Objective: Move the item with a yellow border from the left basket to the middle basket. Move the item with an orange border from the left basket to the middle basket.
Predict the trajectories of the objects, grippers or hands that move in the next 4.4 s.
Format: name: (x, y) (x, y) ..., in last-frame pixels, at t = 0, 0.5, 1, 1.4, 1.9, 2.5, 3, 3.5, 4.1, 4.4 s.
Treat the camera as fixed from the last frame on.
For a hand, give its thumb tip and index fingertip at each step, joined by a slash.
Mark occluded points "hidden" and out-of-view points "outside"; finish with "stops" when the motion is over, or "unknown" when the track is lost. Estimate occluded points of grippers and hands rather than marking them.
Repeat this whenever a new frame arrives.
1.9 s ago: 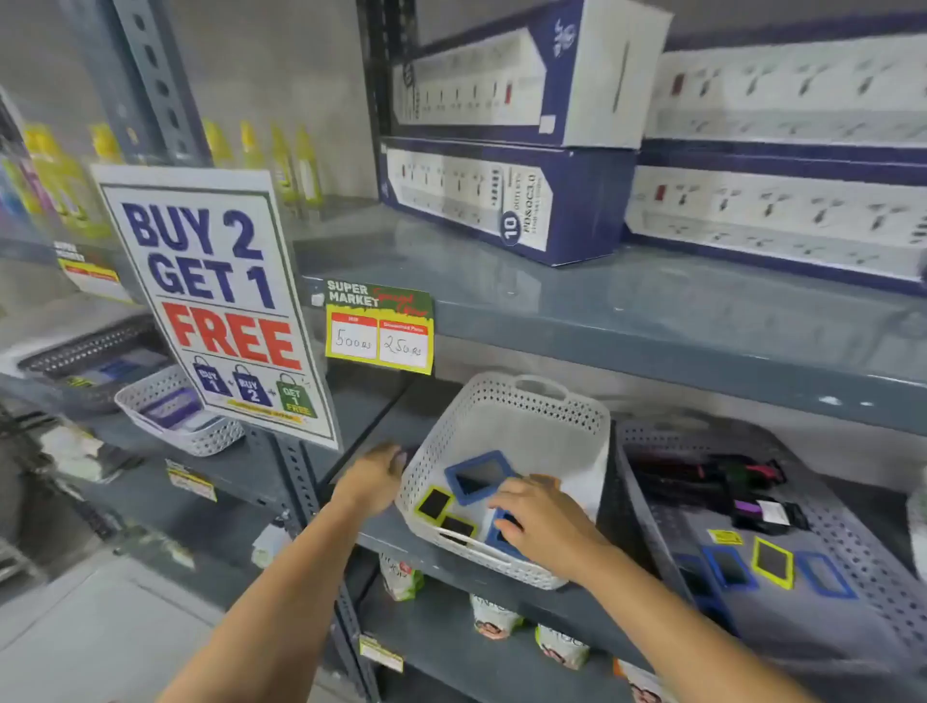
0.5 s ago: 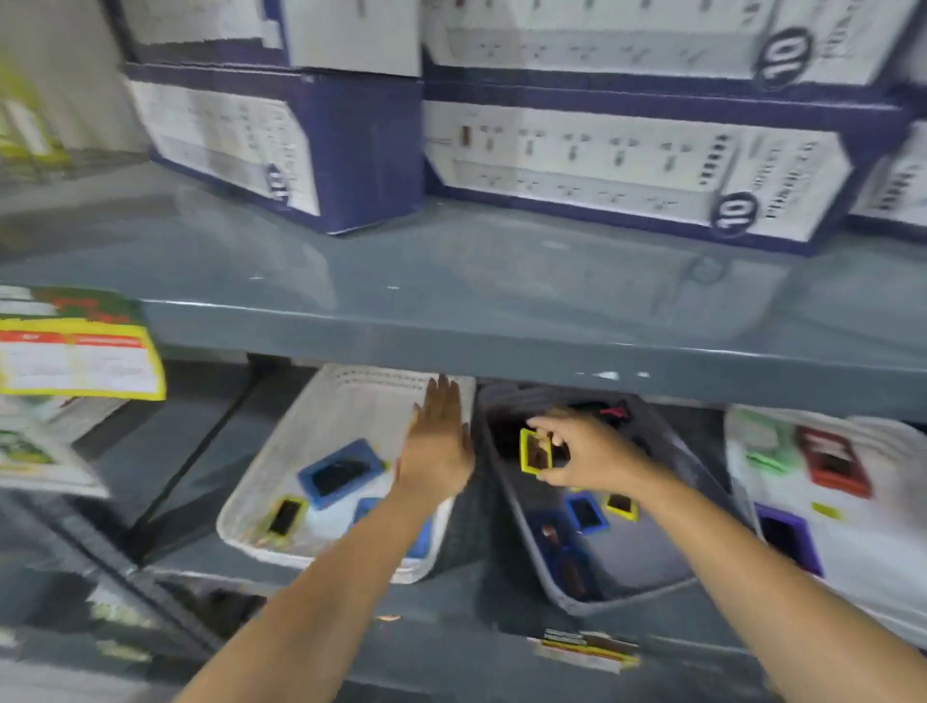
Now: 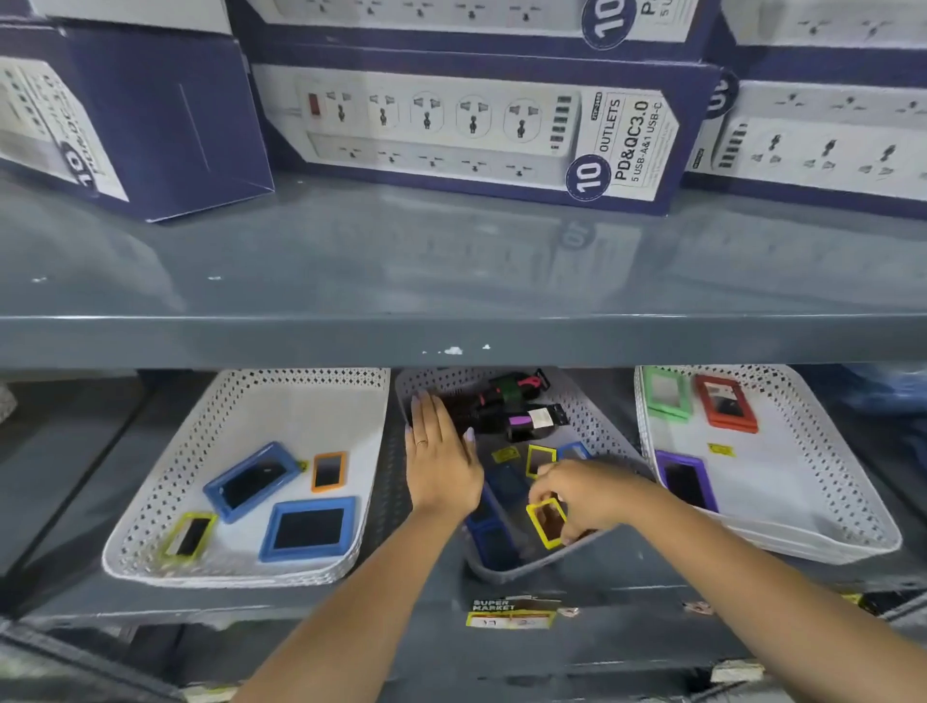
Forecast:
small yellow-framed mirror: (190, 536) (190, 536) (190, 536) (190, 536) (174, 544) (495, 447) (571, 513) (571, 516) hidden hidden
left hand: (465, 428)/(429, 397) (464, 431)/(435, 401) (267, 432)/(243, 397) (141, 482)/(115, 462) (139, 488)/(115, 463) (371, 425)/(346, 383) (451, 438)/(411, 411) (455, 437)/(420, 409) (183, 466)/(141, 438) (168, 482)/(136, 456)
right hand: (566, 539)/(538, 506) (550, 544)/(520, 515) (436, 485)/(424, 469) (188, 536)/(201, 515) (178, 538)/(177, 525) (498, 479)/(474, 414) (591, 519)/(534, 482) (569, 517)/(529, 485) (319, 459)/(313, 443) (325, 485)/(332, 481)

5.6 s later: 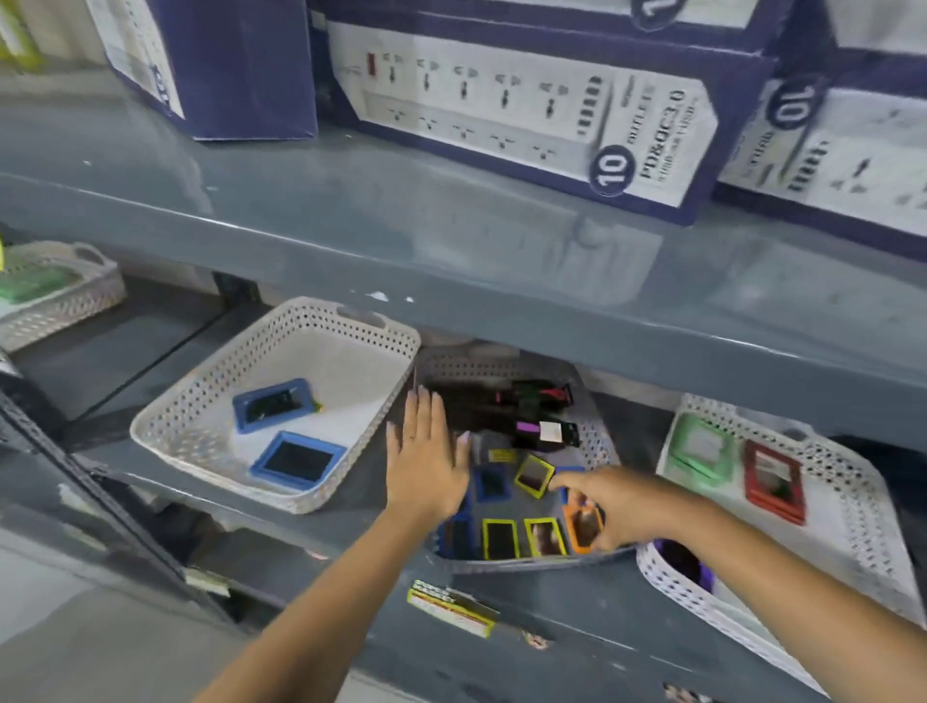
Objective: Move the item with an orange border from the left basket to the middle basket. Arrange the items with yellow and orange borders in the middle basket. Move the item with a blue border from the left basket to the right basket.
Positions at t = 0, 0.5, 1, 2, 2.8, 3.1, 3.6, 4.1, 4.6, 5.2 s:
small orange-framed mirror: (584, 526) (584, 533) (567, 555) stops
small yellow-framed mirror: (533, 475) (533, 475) (536, 476) (528, 499) stops
left hand: (462, 432)/(432, 391) (462, 434)/(429, 398) (456, 435)/(430, 400) (430, 461)/(414, 397) (429, 438)/(430, 378) (433, 438)/(431, 377) (433, 433)/(430, 376) (426, 374)/(416, 333) (197, 374)/(173, 350) (198, 373)/(163, 351)
right hand: (593, 547)/(547, 493) (603, 525)/(546, 503) (536, 483)/(562, 479) (600, 433)/(607, 442) (622, 483)/(622, 478) (493, 505)/(497, 482) (489, 493)/(487, 493) (466, 445)/(470, 421) (285, 472)/(299, 455) (307, 495)/(287, 438)

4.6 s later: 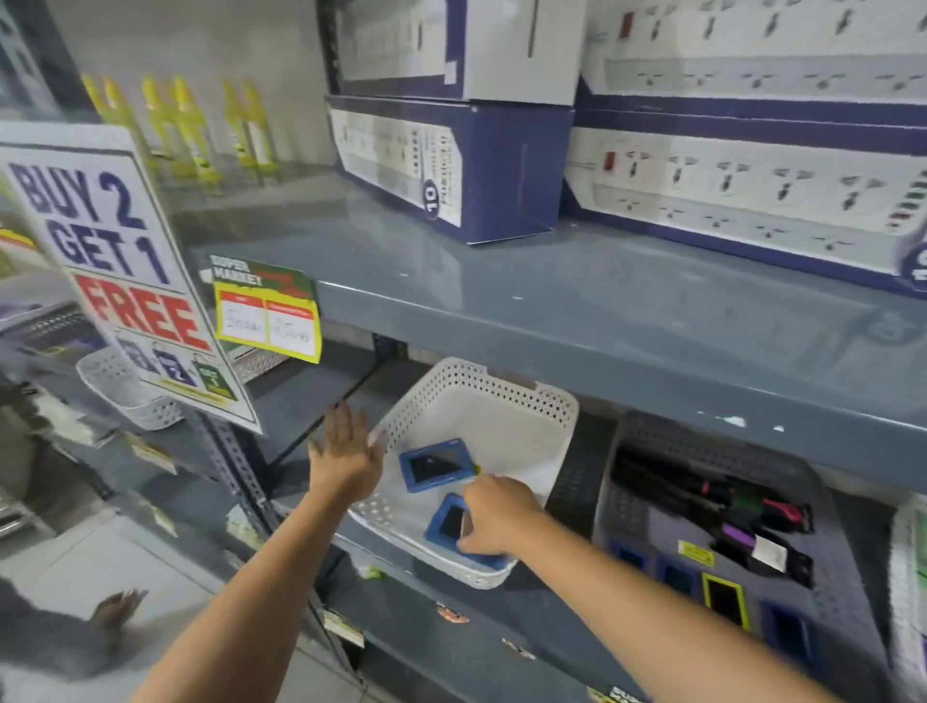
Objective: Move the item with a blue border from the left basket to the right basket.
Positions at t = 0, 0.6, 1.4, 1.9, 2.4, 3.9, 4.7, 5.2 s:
large blue-framed mirror: (463, 529) (458, 528) outside outside stops
large blue-framed mirror: (436, 464) (436, 464) (436, 464) (436, 464) (436, 464) (455, 437) outside outside
left hand: (381, 434)/(358, 408) (384, 433)/(351, 410) (851, 535)/(806, 473) outside/(899, 567) (924, 584)/(839, 518) (384, 441)/(362, 415) outside/(905, 559) outside/(911, 563)
right hand: (467, 542)/(478, 524) (483, 567)/(456, 502) outside outside outside (432, 457)/(473, 417) outside outside

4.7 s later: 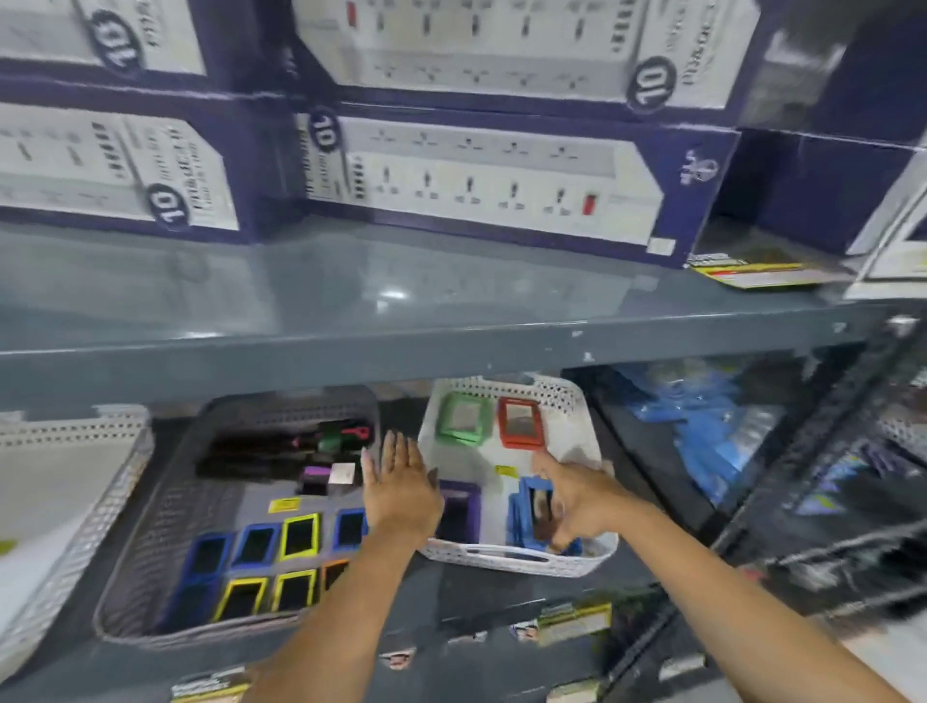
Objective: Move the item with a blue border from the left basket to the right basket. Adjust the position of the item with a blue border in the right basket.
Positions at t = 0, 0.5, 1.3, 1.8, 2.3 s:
white perforated basket: (514, 473) (514, 473) (503, 482) (496, 478) (498, 476)
left hand: (431, 464)/(405, 432) (434, 465)/(406, 434) (408, 496)/(396, 439) (410, 494)/(391, 444) (182, 523)/(127, 475)
right hand: (553, 556)/(538, 481) (556, 544)/(532, 495) (596, 467)/(586, 469) (585, 467)/(575, 462) (584, 468)/(576, 465)

